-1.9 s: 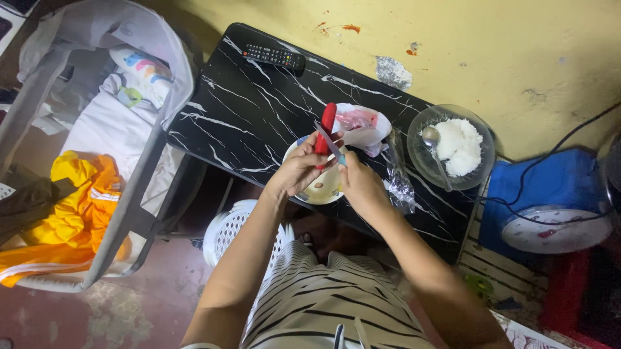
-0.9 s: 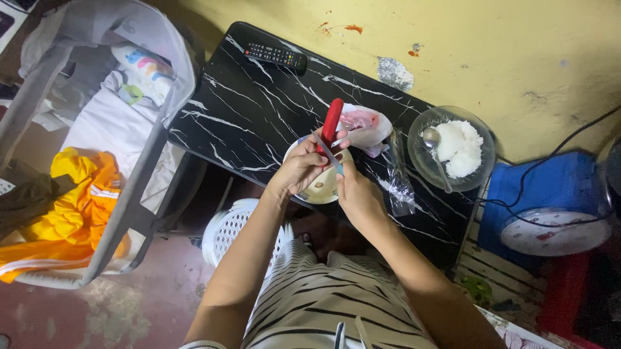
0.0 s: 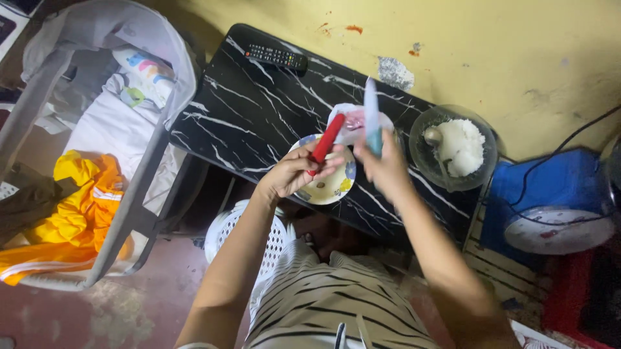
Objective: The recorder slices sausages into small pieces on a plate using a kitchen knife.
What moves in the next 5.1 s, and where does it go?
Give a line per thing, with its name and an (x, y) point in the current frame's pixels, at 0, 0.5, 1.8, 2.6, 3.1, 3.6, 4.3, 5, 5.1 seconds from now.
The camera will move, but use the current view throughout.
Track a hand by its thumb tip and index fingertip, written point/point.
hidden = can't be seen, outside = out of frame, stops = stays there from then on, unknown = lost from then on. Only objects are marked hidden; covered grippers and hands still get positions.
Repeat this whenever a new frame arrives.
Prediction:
kitchen knife with teal handle: (373, 118) (373, 112) (375, 128) (347, 139) (346, 145) (347, 147) (375, 174) (374, 186) (376, 183)
red sausage: (326, 143) (341, 147) (334, 150) (330, 155) (330, 156) (327, 156) (330, 173) stops
left hand: (313, 169)/(333, 136) (327, 173)/(343, 150) (335, 162)/(337, 142) (331, 159)/(336, 139) (331, 159)/(337, 143) (329, 162)/(335, 145) (327, 184)/(329, 167) stops
right hand: (356, 149)/(366, 137) (358, 135)/(362, 104) (362, 140)/(367, 124) (351, 154)/(354, 136) (349, 161)/(354, 144) (349, 160)/(349, 147) (376, 190)/(376, 178) (378, 201)/(382, 185) (380, 201)/(383, 186)

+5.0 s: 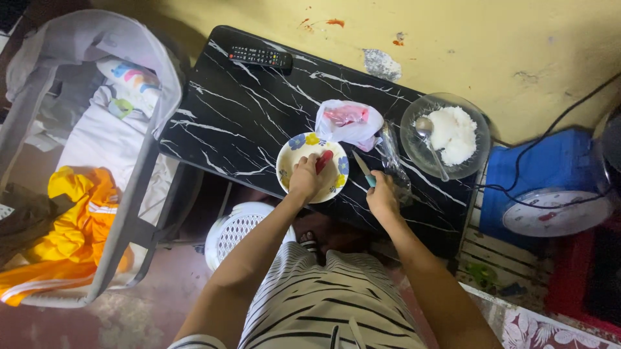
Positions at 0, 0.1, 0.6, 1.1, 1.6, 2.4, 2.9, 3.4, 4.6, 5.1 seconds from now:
kitchen knife with teal handle: (367, 173) (368, 169) (367, 162) (340, 144) (337, 149) (357, 137) (337, 157) (336, 159) (334, 162) (333, 167)
red sausage: (321, 162) (322, 161) (322, 154) (326, 146) (323, 147) (325, 147) (326, 144) (324, 142) (327, 130) (322, 134)
left hand: (322, 173)/(317, 156) (319, 173)/(316, 156) (323, 163)/(326, 140) (327, 155)/(329, 134) (324, 152)/(330, 136) (323, 165)/(330, 141) (327, 160)/(335, 137) (324, 160)/(332, 135) (324, 163)/(333, 124) (319, 163)/(328, 127)
right hand: (372, 187)/(374, 170) (374, 187)/(376, 171) (371, 170)/(361, 162) (345, 160)/(347, 143) (341, 165)/(345, 149) (359, 153)/(361, 141) (341, 169)/(343, 158) (342, 175)/(344, 165) (341, 177)/(343, 169) (342, 183)/(346, 177)

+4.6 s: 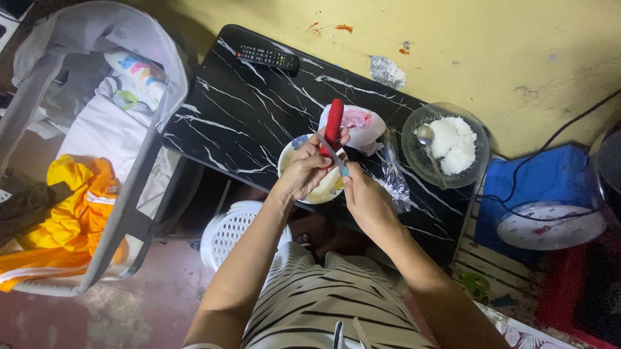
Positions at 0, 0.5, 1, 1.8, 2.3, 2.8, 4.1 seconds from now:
kitchen knife with teal handle: (339, 162) (338, 169) (366, 168) (383, 155) (382, 135) (383, 133) (383, 167)
red sausage: (332, 130) (327, 135) (321, 162) (316, 175) (316, 175) hidden hidden
white plastic bag with pink contents: (356, 127) (356, 127) (356, 127) (362, 126) (358, 137) (362, 135) (361, 141)
left hand: (329, 163)/(338, 125) (323, 163)/(333, 128) (316, 181)/(318, 160) (347, 129)/(354, 126) (331, 140)/(339, 139) (343, 140)/(346, 137) (353, 143)/(358, 136)
right hand: (345, 177)/(347, 169) (345, 183)/(350, 178) (364, 181)/(367, 182) (369, 172)/(374, 166) (372, 150)/(375, 136) (372, 149)/(377, 140) (367, 184)/(381, 164)

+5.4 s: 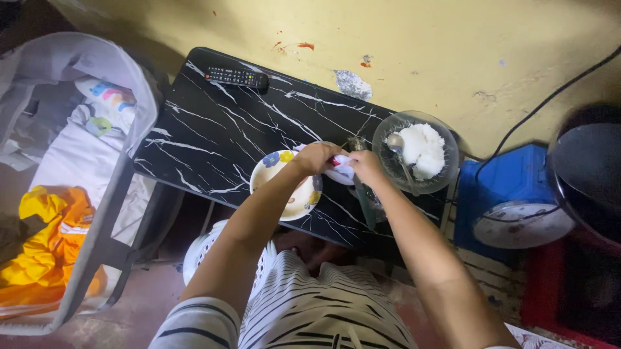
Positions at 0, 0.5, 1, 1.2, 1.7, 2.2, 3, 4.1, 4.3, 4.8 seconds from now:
red sausage: hidden hidden hidden hidden hidden hidden (349, 170) (360, 160) (361, 155) (355, 154)
white plastic bag with pink contents: (340, 167) (341, 166) (338, 170) (344, 171) (347, 163) (342, 168) (346, 174) (349, 177) stops
left hand: (330, 169)/(345, 155) (332, 161)/(337, 154) (331, 164)/(338, 160) (334, 172)/(338, 163) (331, 171)/(338, 154) (336, 178)/(342, 157) (328, 169)/(333, 162) (351, 172)/(358, 147) (351, 164)/(359, 145) (352, 163)/(356, 146)
right hand: (346, 163)/(344, 160) (354, 165)/(358, 150) (345, 181)/(344, 174) (359, 162)/(362, 162) (345, 188)/(339, 169) (346, 175)/(348, 158) (353, 175)/(355, 164) (355, 165)/(360, 157) (354, 164)/(359, 152) (368, 151)/(369, 149)

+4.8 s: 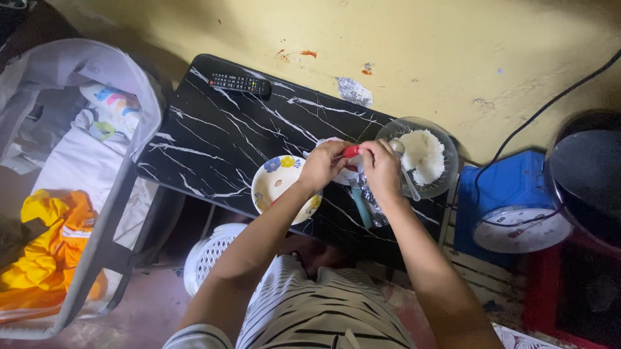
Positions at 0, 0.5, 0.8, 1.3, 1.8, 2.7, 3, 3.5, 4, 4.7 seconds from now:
red sausage: (349, 152) (348, 148) (347, 148) (348, 145) (344, 143) (345, 139) (346, 145) (342, 150) (335, 152) (333, 151)
left hand: (346, 161)/(350, 145) (346, 159)/(349, 141) (346, 159)/(348, 141) (347, 158)/(350, 142) (344, 155)/(347, 137) (343, 152)/(348, 133) (346, 155)/(348, 128) (346, 148)/(351, 131) (340, 136)/(347, 134) (323, 121)/(341, 127)
right hand: (362, 149)/(363, 147) (360, 145)/(360, 140) (360, 144)/(361, 141) (358, 140)/(357, 136) (355, 136)/(355, 135) (357, 130)/(356, 127) (360, 132)/(361, 133) (363, 137)/(357, 141) (366, 139)/(362, 142) (355, 155)/(350, 160)

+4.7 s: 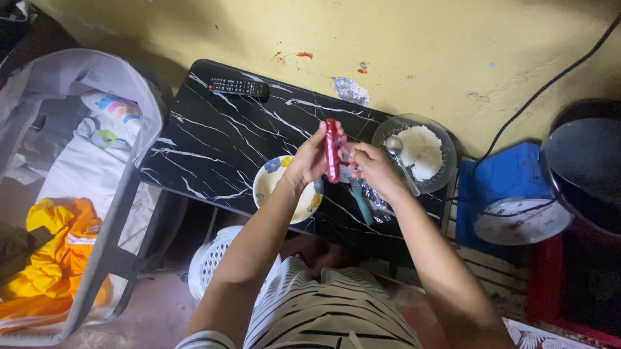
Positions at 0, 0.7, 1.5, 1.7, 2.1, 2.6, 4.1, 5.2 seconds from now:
kitchen knife with teal handle: (358, 193) (358, 193) (358, 193) (358, 193) (358, 193) (358, 193) (308, 138) (318, 138)
red sausage: (332, 150) (316, 141) (290, 147) (292, 151) (290, 150) (297, 164) (300, 159) (304, 151)
clear plastic sausage casing: (344, 153) (343, 162) (383, 140) (353, 137) (339, 139) hidden hidden hidden
left hand: (321, 121)/(338, 125) (291, 118)/(304, 121) (260, 131)/(272, 131) (264, 134)/(276, 135) (272, 142)/(276, 137) (287, 151)/(296, 153) (304, 156)/(307, 146) (308, 157)/(312, 144)
right hand: (354, 153)/(350, 158) (357, 162)/(352, 167) (404, 123)/(399, 126) (380, 116)/(379, 119) (345, 140)/(344, 139) (353, 151)/(353, 154) (314, 156)/(319, 143) (321, 153)/(321, 145)

